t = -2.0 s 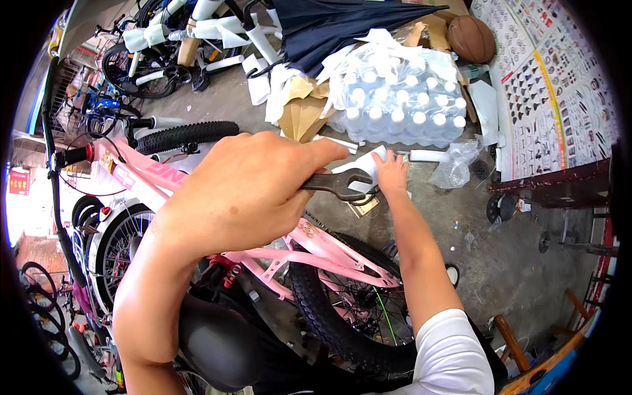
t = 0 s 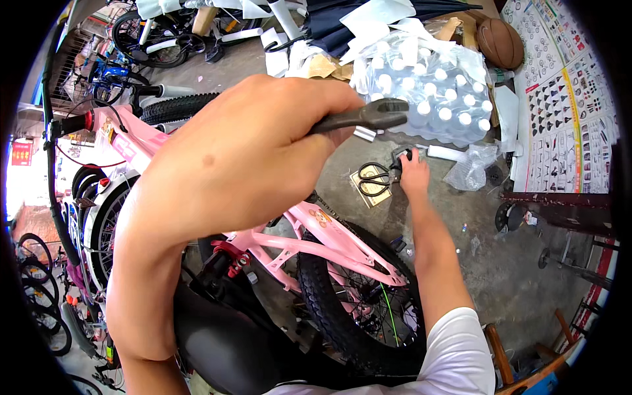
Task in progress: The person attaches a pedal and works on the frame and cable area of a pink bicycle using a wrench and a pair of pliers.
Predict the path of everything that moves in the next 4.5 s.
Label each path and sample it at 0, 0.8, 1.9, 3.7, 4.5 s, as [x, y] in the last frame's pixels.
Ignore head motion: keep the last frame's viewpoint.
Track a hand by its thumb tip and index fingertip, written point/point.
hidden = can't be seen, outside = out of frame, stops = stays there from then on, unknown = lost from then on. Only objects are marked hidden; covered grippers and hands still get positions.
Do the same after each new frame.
pink bicycle: [281, 219] [281, 219] [179, 165] [393, 149] [392, 198]
dark steel wrench: [346, 119] [361, 141] hidden hidden hidden
black pedal with yellow reflectors: [402, 157] [395, 106] [69, 80] hidden hidden
left hand: [320, 132]/[349, 103] [376, 122]/[347, 97] [69, 89]/[68, 96] unknown
right hand: [408, 173]/[405, 159] [405, 217]/[456, 148] [359, 338]/[368, 299] [408, 220]/[446, 171] [447, 254]/[457, 229]

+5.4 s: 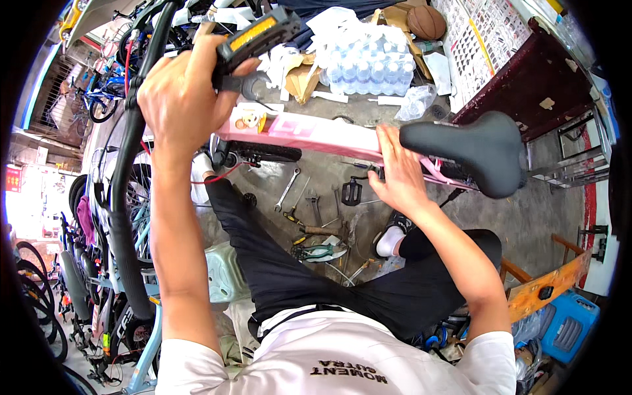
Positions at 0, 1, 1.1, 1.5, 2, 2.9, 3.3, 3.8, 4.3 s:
pink bicycle: [346, 139] [313, 144] [306, 155] [312, 200] [330, 194] stops
dark steel wrench: [233, 84] hidden hidden hidden [354, 91] [368, 102] [389, 155] [396, 158] [397, 159]
black pedal with yellow reflectors: [257, 38] [256, 4] [319, 6] [341, 127] [382, 103] [420, 92] [440, 71] [438, 77] [431, 77]
left hand: [247, 62]/[219, 47] [248, 17]/[227, 7] [299, 27]/[280, 15] [335, 130]/[327, 115] [368, 103]/[370, 109] [375, 113]/[365, 110] [380, 173]/[381, 156] stops
right hand: [376, 171]/[384, 130] [416, 112]/[428, 115] [411, 127]/[424, 125] [392, 218]/[412, 197] [413, 128]/[412, 121] [429, 94]/[431, 89] [451, 77]/[451, 71] [450, 80]/[450, 74] [443, 78]/[444, 72]

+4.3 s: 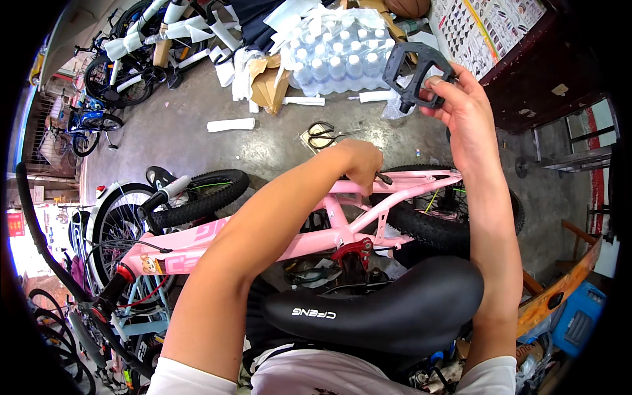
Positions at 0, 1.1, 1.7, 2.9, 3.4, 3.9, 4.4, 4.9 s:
dark steel wrench: [383, 178] [317, 139] [345, 168] [330, 168] stops
black pedal with yellow reflectors: [418, 74] [363, 139] [361, 139] [357, 137] [360, 128] [352, 136] stops
left hand: [364, 193]/[363, 179] [298, 147]/[303, 141] [321, 174]/[323, 172] [299, 166]/[298, 166] [340, 166]/[335, 169] [313, 173]/[310, 173] [304, 167]/[297, 164] [306, 175]/[304, 175]
right hand: [436, 76]/[435, 64] [372, 140]/[372, 125] [370, 148]/[374, 124] [368, 146]/[370, 121] [366, 143]/[369, 126] [357, 144]/[361, 136] [359, 136]/[364, 139] [354, 139]/[357, 140]

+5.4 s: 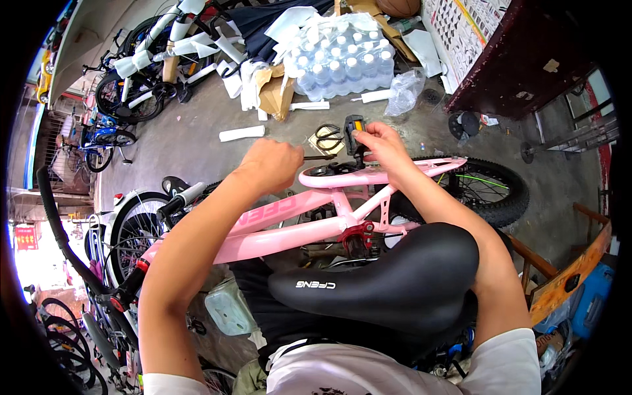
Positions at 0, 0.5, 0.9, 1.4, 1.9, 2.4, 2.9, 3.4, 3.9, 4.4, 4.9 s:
dark steel wrench: [316, 158] [336, 161] [351, 164] [343, 158] [346, 160] [348, 162] [345, 164] [343, 162] [319, 158] [351, 162] [342, 166]
black pedal with yellow reflectors: [354, 134] [358, 124] [357, 133] [360, 133] [360, 121] [358, 132] stops
left hand: [290, 166]/[288, 164] [343, 164]/[340, 164] [324, 170]/[322, 168] [312, 165]/[310, 164] [345, 167]/[341, 170] [324, 170]/[323, 168] [318, 165]/[315, 163] [315, 169]/[311, 170] [291, 164]/[290, 164] [326, 172]/[322, 174] [317, 176]/[312, 180]
right hand: [356, 130]/[358, 135] [361, 131]/[363, 138] [361, 130]/[364, 135] [366, 127]/[369, 135] [366, 126]/[369, 135] [364, 127]/[368, 136] [365, 127]/[368, 136] [363, 127]/[364, 138] [364, 122]/[361, 132] [370, 117]/[361, 127] [369, 119]/[364, 130]

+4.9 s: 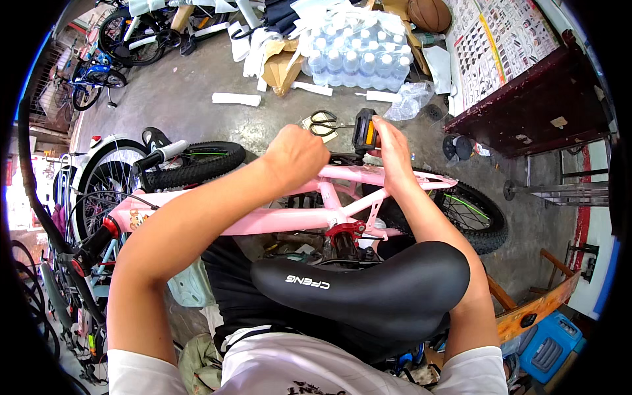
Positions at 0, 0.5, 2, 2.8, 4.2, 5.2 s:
dark steel wrench: [340, 157] [319, 146] [322, 146] hidden [342, 160] [325, 147]
left hand: [312, 161]/[306, 163] [303, 143]/[302, 141] [305, 149]/[299, 145] [341, 175]/[338, 173] [312, 160]/[310, 159] [299, 144]/[299, 140]

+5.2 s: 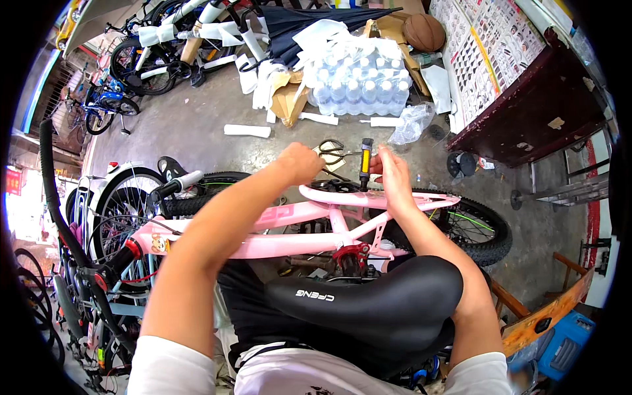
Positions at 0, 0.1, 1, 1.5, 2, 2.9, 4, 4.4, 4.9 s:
dark steel wrench: [334, 176] [323, 174] [342, 184] [343, 175] [348, 187] [349, 184] [346, 185] [350, 185] [338, 174]
left hand: [309, 174]/[309, 170] [297, 179]/[298, 175] [321, 186]/[316, 184] [318, 175]/[318, 174] [323, 192]/[320, 191] [344, 175]/[340, 174] [323, 191]/[318, 192] [336, 180]/[332, 181] [313, 173]/[312, 170]

